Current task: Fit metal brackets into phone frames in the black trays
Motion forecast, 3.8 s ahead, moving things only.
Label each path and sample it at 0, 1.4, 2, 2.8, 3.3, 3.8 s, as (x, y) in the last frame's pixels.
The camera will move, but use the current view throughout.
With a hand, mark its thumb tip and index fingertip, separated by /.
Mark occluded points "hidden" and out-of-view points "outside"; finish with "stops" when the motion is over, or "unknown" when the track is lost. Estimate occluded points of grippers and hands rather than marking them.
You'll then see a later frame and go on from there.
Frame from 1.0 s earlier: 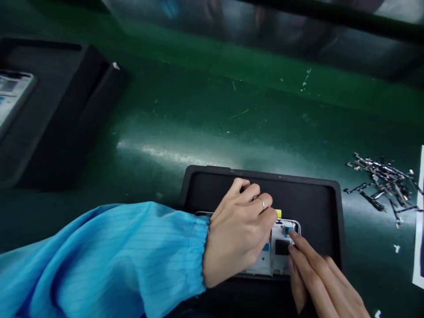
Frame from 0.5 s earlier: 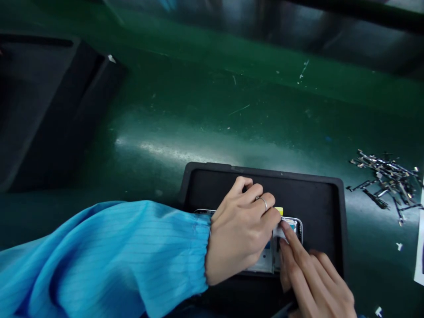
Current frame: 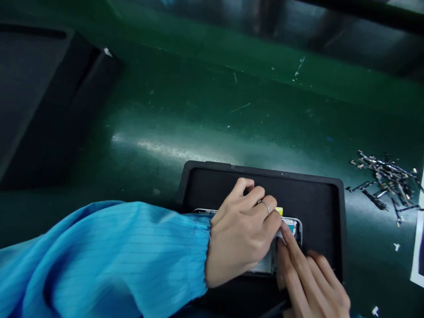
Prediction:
black tweezers: (276, 310) (275, 311) (280, 315) (275, 314) (261, 310) (256, 309)
left hand: (275, 214)/(270, 227) (279, 216)/(271, 226) (281, 224)/(275, 225) (263, 215)/(266, 224) (263, 209)/(256, 229) (262, 208)/(253, 221)
right hand: (289, 270)/(277, 245) (294, 273)/(276, 247) (287, 267)/(273, 248) (292, 271)/(275, 243) (285, 268)/(265, 239) (278, 266)/(266, 238)

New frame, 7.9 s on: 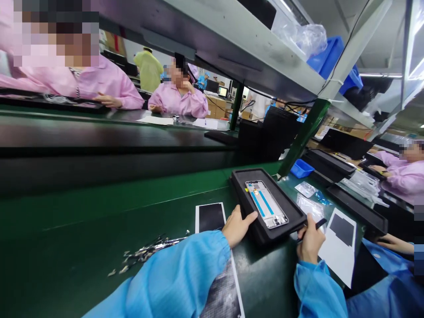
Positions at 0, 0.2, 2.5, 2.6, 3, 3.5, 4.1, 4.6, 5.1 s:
black tweezers: (314, 228) (308, 225) hidden hidden outside (155, 298) (186, 281) (192, 281) (187, 285)
small thin metal bracket: hidden hidden hidden hidden hidden hidden (169, 286) (159, 283) (156, 288)

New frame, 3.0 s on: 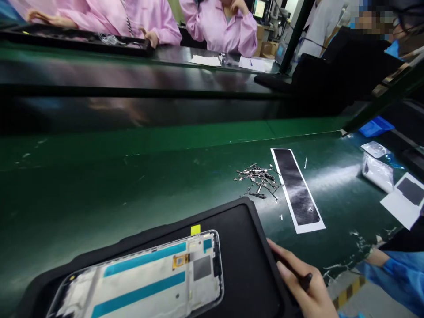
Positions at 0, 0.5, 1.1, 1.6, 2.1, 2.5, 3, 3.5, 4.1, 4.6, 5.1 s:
black foam tray: (159, 278) (196, 266) stops
phone frame with blue strips: (138, 284) (186, 274) stops
black tweezers: (295, 273) (264, 196) (288, 191) (299, 191) (296, 192) (294, 193) (298, 192) (294, 195) (287, 191) (295, 192) (294, 196)
right hand: (282, 258)/(272, 237) (264, 196)/(263, 198) (270, 194)/(272, 195) (274, 191)/(274, 189) (273, 192)/(273, 195) (273, 190)/(272, 194) (274, 189)/(272, 194) (272, 193)/(269, 197) (270, 193)/(269, 196) (274, 190)/(273, 193) (270, 194)/(267, 197)

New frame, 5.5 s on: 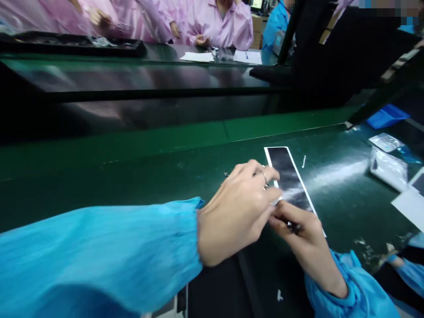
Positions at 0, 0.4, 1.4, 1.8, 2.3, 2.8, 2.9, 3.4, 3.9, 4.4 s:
black tweezers: (293, 227) (333, 300) (365, 239) (363, 238) (368, 240) (388, 243) (381, 239) (376, 238) stops
small thin metal bracket: (277, 203) hidden hidden hidden hidden (315, 224) stops
left hand: (271, 204)/(279, 205) (288, 271)/(286, 286) (301, 248)/(310, 240) (303, 247)/(312, 238) (302, 247)/(309, 240) (307, 225)/(318, 234) (308, 225)/(319, 231) (306, 226)/(318, 232) (307, 225)/(318, 234) (313, 225)/(320, 237)
right hand: (268, 220)/(272, 234) (307, 278)/(306, 293) (344, 229)/(338, 231) (342, 228)/(337, 230) (345, 231)/(347, 229) (352, 230)/(355, 230) (349, 227)/(352, 227) (344, 224)/(347, 226) stops

